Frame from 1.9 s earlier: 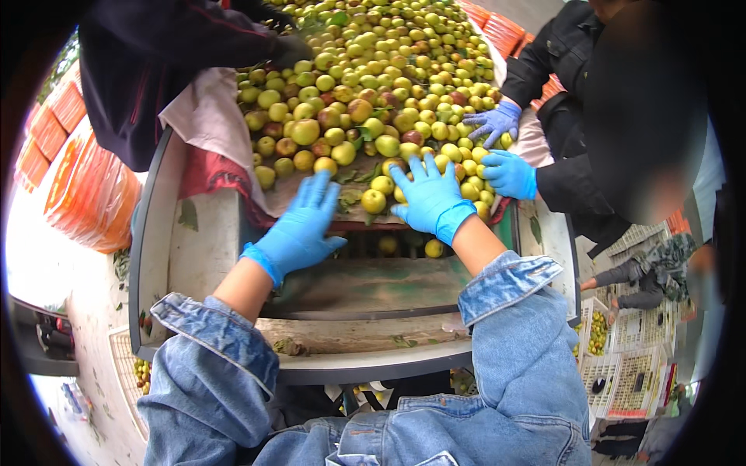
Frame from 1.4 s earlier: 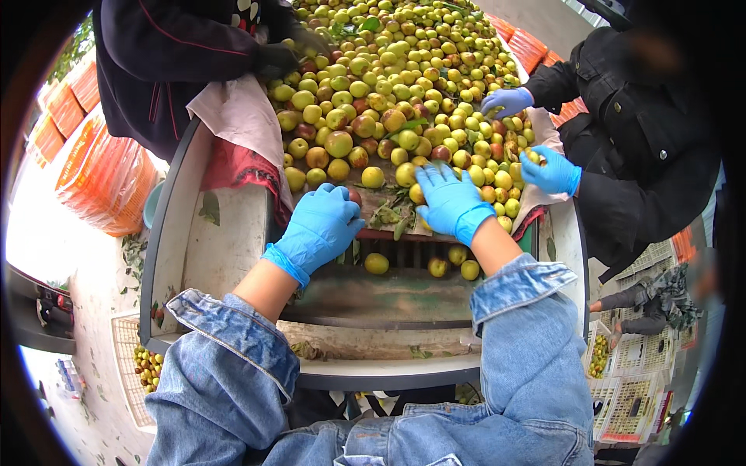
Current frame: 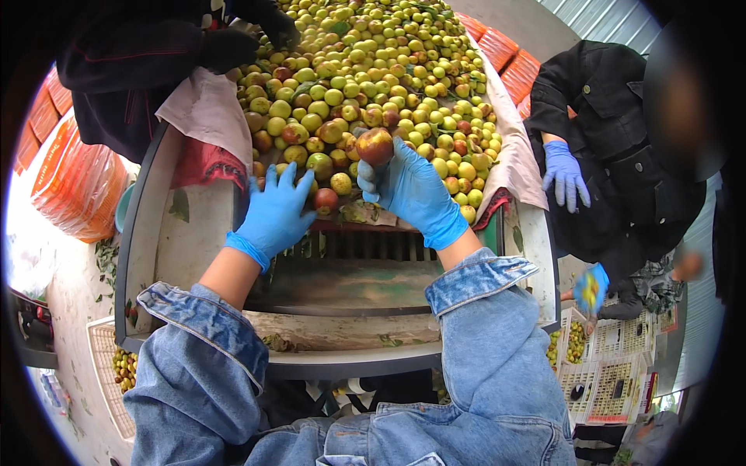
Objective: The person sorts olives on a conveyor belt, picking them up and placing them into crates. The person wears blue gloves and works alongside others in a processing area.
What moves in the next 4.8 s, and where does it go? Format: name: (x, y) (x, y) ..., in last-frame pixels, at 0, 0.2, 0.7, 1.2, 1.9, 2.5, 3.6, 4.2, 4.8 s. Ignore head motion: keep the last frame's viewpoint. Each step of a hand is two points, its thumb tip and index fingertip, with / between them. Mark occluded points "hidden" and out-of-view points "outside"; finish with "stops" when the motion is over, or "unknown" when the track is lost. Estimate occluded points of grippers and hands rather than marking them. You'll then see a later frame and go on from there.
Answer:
red-brown and yellow fruit: (374, 147) (379, 162) (558, 341) hidden hidden hidden hidden hidden hidden
left hand: (314, 209)/(313, 177) (319, 228)/(325, 196) (326, 244)/(331, 209) (321, 230)/(332, 192) (317, 213)/(308, 195) (316, 216)/(316, 171) (308, 235)/(318, 178) (315, 228)/(326, 185) (316, 226)/(320, 172)
right hand: (400, 136)/(357, 141) (408, 144)/(360, 146) (567, 334)/(559, 333) (523, 292)/(520, 273) (257, 124)/(250, 100) (334, 160)/(336, 132) (390, 236)/(387, 189) (359, 227)/(368, 179) (347, 187)/(346, 150)

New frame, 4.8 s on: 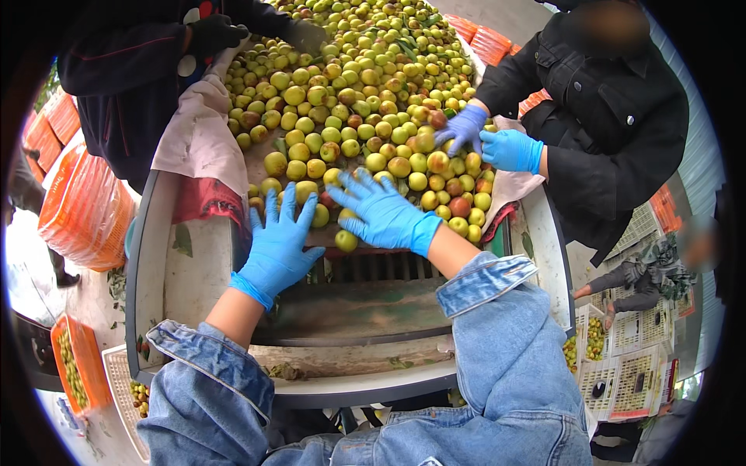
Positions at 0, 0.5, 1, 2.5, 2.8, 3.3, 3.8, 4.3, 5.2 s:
left hand: (319, 250)/(318, 195) (311, 250)/(303, 193) (312, 253)/(318, 198) (300, 235)/(299, 194) (299, 241)/(304, 196) (320, 280)/(335, 249) (329, 294)/(355, 274) (342, 278)/(352, 271) (318, 240)/(313, 201)
right hand: (348, 208)/(344, 169) (380, 244)/(377, 196) (408, 251)/(418, 201) (374, 184)/(368, 153) (391, 196)/(386, 166) unknown

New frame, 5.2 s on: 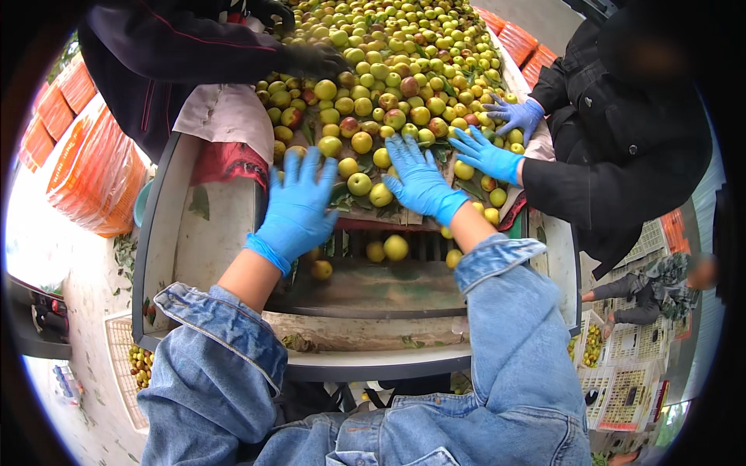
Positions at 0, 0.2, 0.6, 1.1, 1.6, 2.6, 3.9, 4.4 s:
left hand: (337, 213)/(335, 174) (329, 234)/(322, 176) (345, 241)/(374, 198) (335, 221)/(326, 171) (339, 241)/(354, 179) (331, 240)/(354, 213) (342, 243)/(362, 224) (311, 200)/(317, 162)
right hand: (382, 177)/(386, 139) (366, 212)/(361, 174) (368, 197)/(361, 159) (357, 208)/(354, 169) (416, 201)/(419, 165) (391, 262)/(384, 244) (403, 193)/(395, 157) (361, 184)/(350, 150)

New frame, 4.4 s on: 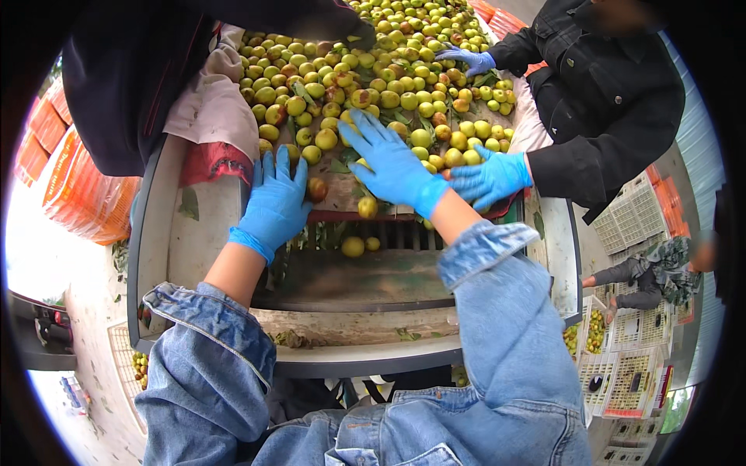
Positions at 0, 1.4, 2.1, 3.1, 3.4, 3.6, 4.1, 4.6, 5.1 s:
left hand: (302, 194)/(307, 154) (325, 223)/(321, 157) (327, 233)/(337, 177) (321, 205)/(323, 154) (318, 198)/(320, 149) (312, 212)/(317, 169) (317, 197)/(324, 170) (315, 185)/(333, 146) (328, 193)/(354, 173)
right hand: (353, 175)/(339, 140) (364, 158)/(351, 124) (455, 192)/(471, 161) (398, 212)/(389, 189) (424, 203)/(430, 167) (423, 186)/(433, 149) (356, 177)/(358, 138) (298, 172)/(293, 151) (304, 153)/(293, 138)

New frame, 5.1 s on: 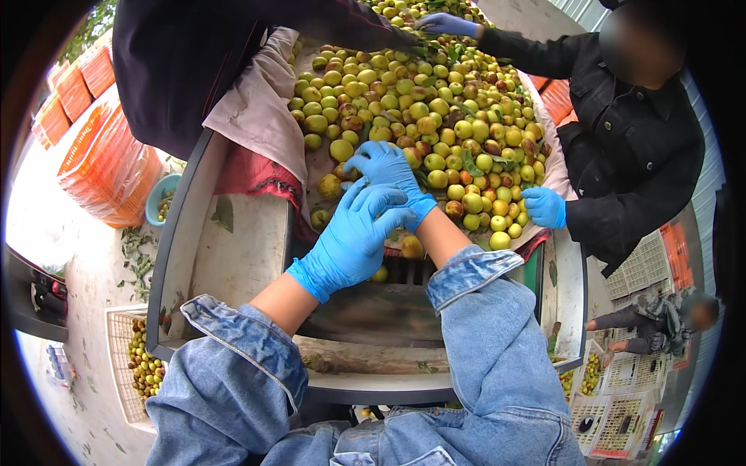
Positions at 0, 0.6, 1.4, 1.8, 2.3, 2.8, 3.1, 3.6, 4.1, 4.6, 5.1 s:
dark red and green fruit: hidden (352, 176) (352, 176) (352, 176) (392, 172) (464, 238) hidden hidden hidden hidden hidden
left hand: (378, 229)/(409, 215) (383, 278)/(398, 277) (368, 261)/(386, 213) (381, 259)/(389, 249) (347, 208)/(362, 172) (345, 226)/(361, 194) (365, 253)/(397, 231) (365, 263)/(394, 240) (364, 258)/(389, 233) (358, 237)/(368, 193) (355, 260)/(362, 212)

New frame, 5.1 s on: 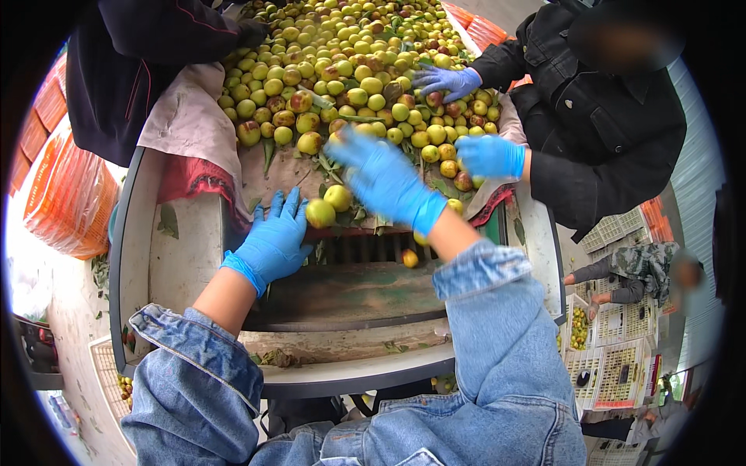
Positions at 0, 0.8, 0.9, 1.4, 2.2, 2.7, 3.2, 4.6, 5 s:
left hand: (306, 246)/(305, 196) (304, 232)/(307, 191) (301, 221)/(301, 185) (313, 231)/(333, 203) (321, 261)/(343, 241) (308, 239)/(328, 198) (312, 233)/(329, 189) (327, 257)/(344, 235) (309, 217)/(315, 172)
right hand: (355, 166)/(337, 132) (368, 210)/(356, 185) (396, 184)/(390, 159) (392, 220)/(395, 177) (416, 243)/(428, 196) (406, 251)/(412, 201) (359, 248)/(351, 200) (366, 197)/(353, 172) (355, 226)/(352, 178)

